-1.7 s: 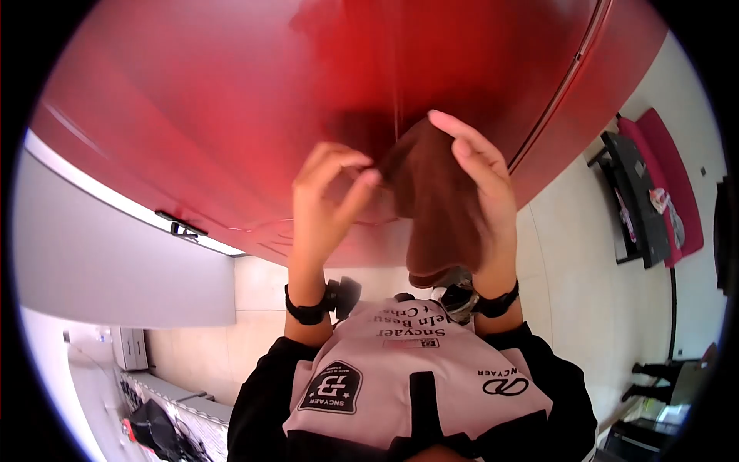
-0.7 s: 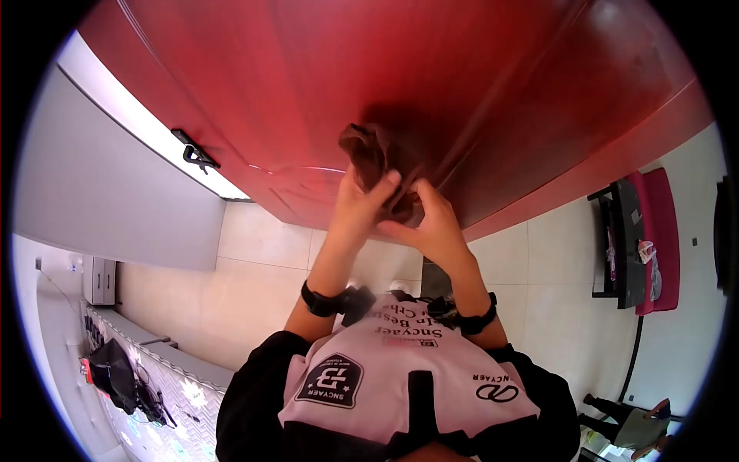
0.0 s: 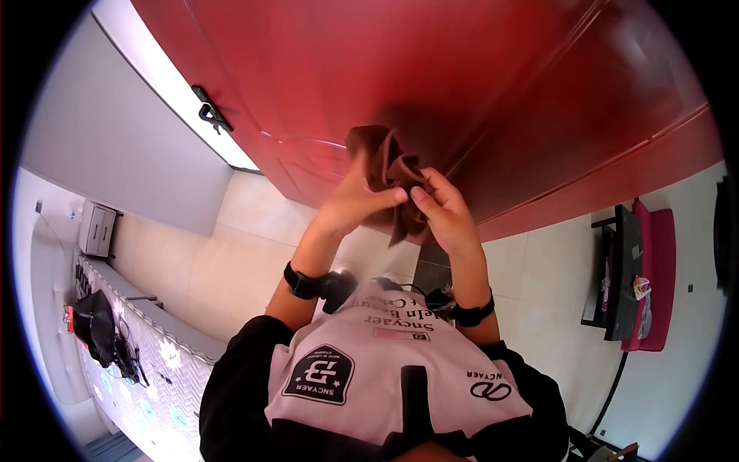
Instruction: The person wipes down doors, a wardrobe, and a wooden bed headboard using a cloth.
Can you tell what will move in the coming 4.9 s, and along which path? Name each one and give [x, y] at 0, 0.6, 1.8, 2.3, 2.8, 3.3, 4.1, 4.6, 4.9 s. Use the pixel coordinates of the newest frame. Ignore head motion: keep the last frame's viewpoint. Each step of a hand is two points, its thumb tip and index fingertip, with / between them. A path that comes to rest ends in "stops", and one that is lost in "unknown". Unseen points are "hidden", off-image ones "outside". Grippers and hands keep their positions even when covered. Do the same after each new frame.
brown cloth: [393, 171] [381, 177] [389, 176] [402, 171] outside outside outside outside outside
left hand: [406, 189]/[395, 141] [326, 171]/[326, 145] [272, 121]/[273, 104] [285, 128]/[282, 131] unknown
right hand: [417, 184]/[402, 178] [455, 160]/[451, 157] [510, 195]/[513, 185] [519, 176]/[522, 176] [678, 106]/[687, 102] [598, 39]/[633, 26] unknown

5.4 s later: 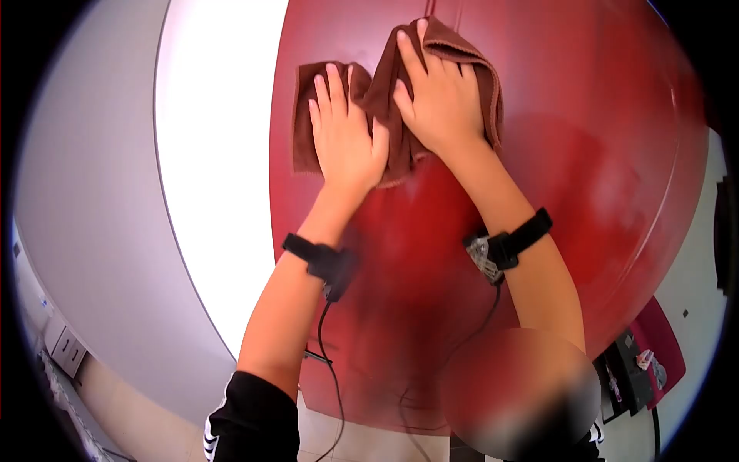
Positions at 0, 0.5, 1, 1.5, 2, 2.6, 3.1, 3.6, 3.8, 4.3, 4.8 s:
brown cloth: [385, 110] [289, 222] [398, 201] [580, 174] [548, 227] [474, 309] [550, 270] [546, 310] [528, 326] [568, 312] [553, 329]
left hand: [379, 116]/[356, 74] [303, 226]/[276, 196] [384, 214]/[371, 164] [560, 159]/[578, 102] [511, 205]/[524, 160] [445, 319]/[461, 294] [540, 252]/[560, 219] [529, 295]/[549, 268] [506, 327]/[526, 307] [564, 301]/[587, 276] [551, 310]/[575, 286]
right hand: [400, 81]/[406, 36] [296, 207]/[276, 176] [416, 177]/[398, 132] [614, 163]/[630, 128] [582, 216]/[605, 183] [491, 313]/[488, 290] [572, 253]/[585, 227] [562, 299]/[579, 280] [537, 324]/[550, 304] [574, 314]/[592, 294] [567, 331]/[587, 320]

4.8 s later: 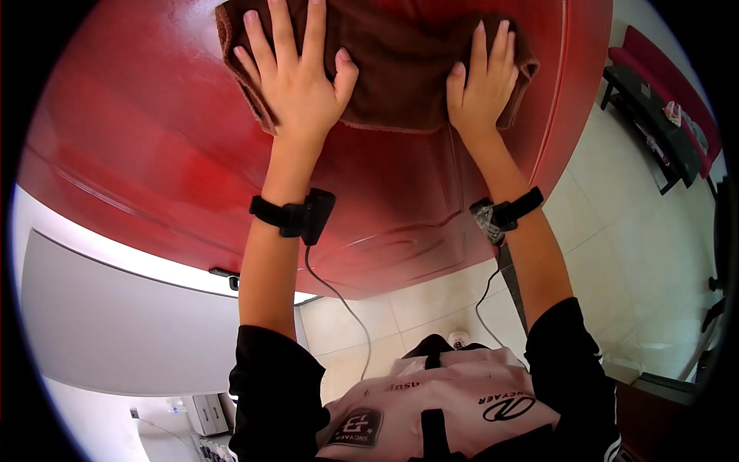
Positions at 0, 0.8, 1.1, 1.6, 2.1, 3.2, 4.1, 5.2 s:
brown cloth: [393, 72] [418, 177] [354, 139] [257, 131] [285, 199] [260, 209] [311, 210] [429, 143]
left hand: [338, 53]/outside [395, 190]/[408, 165] [314, 144]/[293, 108] [240, 133]/[183, 120] [278, 204]/[256, 176] [295, 213]/[261, 215] [315, 224]/[307, 229] [387, 149]/[366, 125]
right hand: [456, 62]/[478, 25] [446, 179]/[430, 159] [398, 120]/[371, 91] [267, 96]/[230, 73] [294, 184]/[261, 174] [241, 228]/[231, 222] [295, 214]/[278, 210] [469, 127]/[473, 108]

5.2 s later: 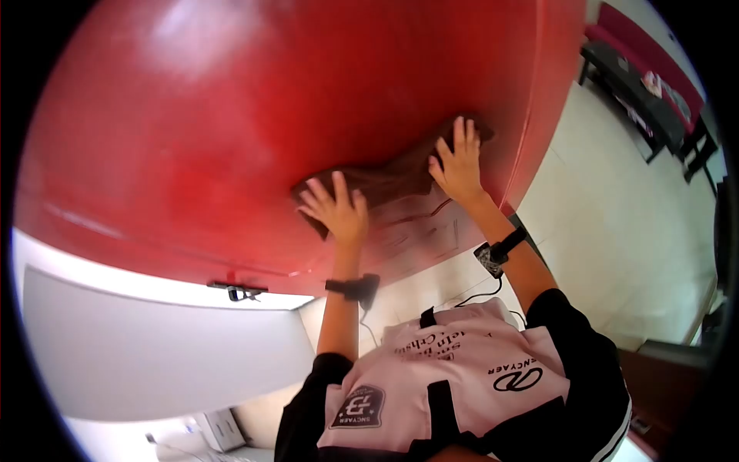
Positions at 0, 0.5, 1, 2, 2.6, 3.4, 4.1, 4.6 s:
brown cloth: [393, 179] [441, 97] [381, 216] [377, 199] [247, 339] [222, 428] [104, 426] [141, 416]
left hand: [355, 189]/[333, 171] [410, 88]/[401, 48] [372, 215]/[381, 196] [357, 203]/[346, 181] [237, 353]/[218, 346] [232, 448]/[218, 451] [108, 443]/[97, 446] [148, 430]/[135, 436]
right hand: [430, 157]/[433, 137] [485, 103]/[504, 82] [383, 222]/[405, 211] [397, 216]/[426, 188] [256, 337]/[247, 313] [223, 408]/[209, 400] [93, 406]/[80, 400] [129, 380]/[119, 381]

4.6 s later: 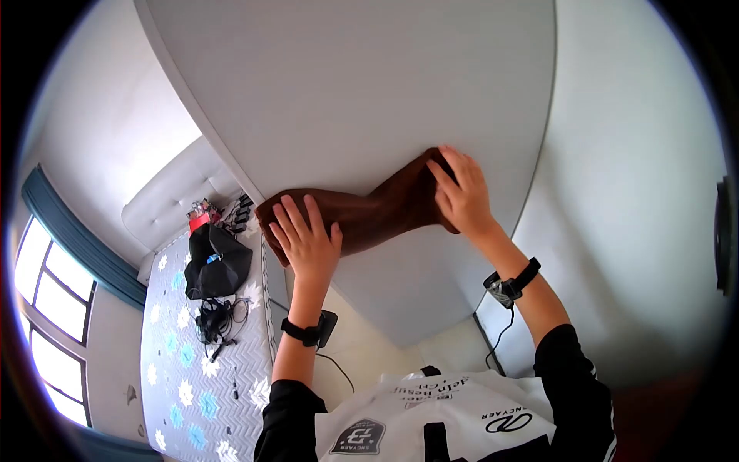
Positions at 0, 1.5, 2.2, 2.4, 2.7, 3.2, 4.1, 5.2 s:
brown cloth: [369, 217] [378, 179] [357, 170] [376, 183] [309, 145] [354, 220] [322, 227] [329, 227]
left hand: [335, 220]/[305, 192] [332, 177]/[328, 138] [313, 187]/[268, 168] [323, 207]/[286, 187] [263, 133]/[223, 102] [314, 209]/[283, 180] [310, 211]/[309, 180] [319, 217]/[317, 184]
right hand: [438, 184]/[433, 163] [430, 166]/[453, 133] [419, 146]/[424, 111] [409, 165]/[413, 132] [338, 120]/[337, 72] [368, 224]/[367, 195] [323, 228]/[363, 203] [336, 244]/[384, 244]

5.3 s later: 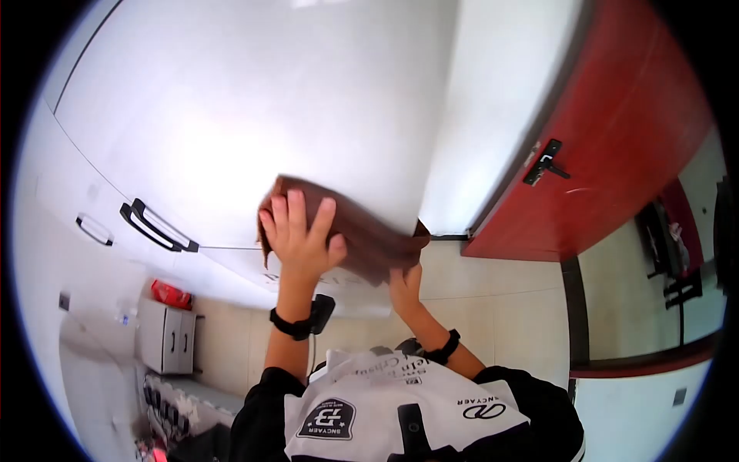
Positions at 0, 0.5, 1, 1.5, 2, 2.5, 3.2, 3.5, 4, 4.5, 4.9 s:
brown cloth: [352, 237] [319, 238] [263, 211] [276, 228] [261, 200] [338, 218] [588, 235] [601, 225] [588, 111] [572, 96] [596, 147]
red wooden door: [600, 156] [600, 156] [600, 156] [600, 156] [600, 156] [600, 156] [600, 156] [600, 156] [600, 156] [626, 89] [666, 164]
left hand: [342, 233]/[329, 193] [287, 217]/[274, 184] [218, 204]/[192, 168] [236, 224]/[203, 196] [214, 230]/[204, 199] [328, 260]/[296, 238] [569, 258]/[574, 244] [584, 216]/[591, 201] [565, 71]/[568, 59] [582, 87]/[590, 87] [606, 141]/[617, 143]
right hand: [383, 258]/[412, 223] [378, 260]/[427, 251] [357, 213]/[417, 199] [350, 217]/[404, 199] [281, 190]/[281, 147] [314, 222]/[297, 194] [579, 223]/[592, 219] [608, 224]/[609, 214] [609, 140]/[617, 132] [581, 101]/[599, 102] [599, 143]/[627, 158]

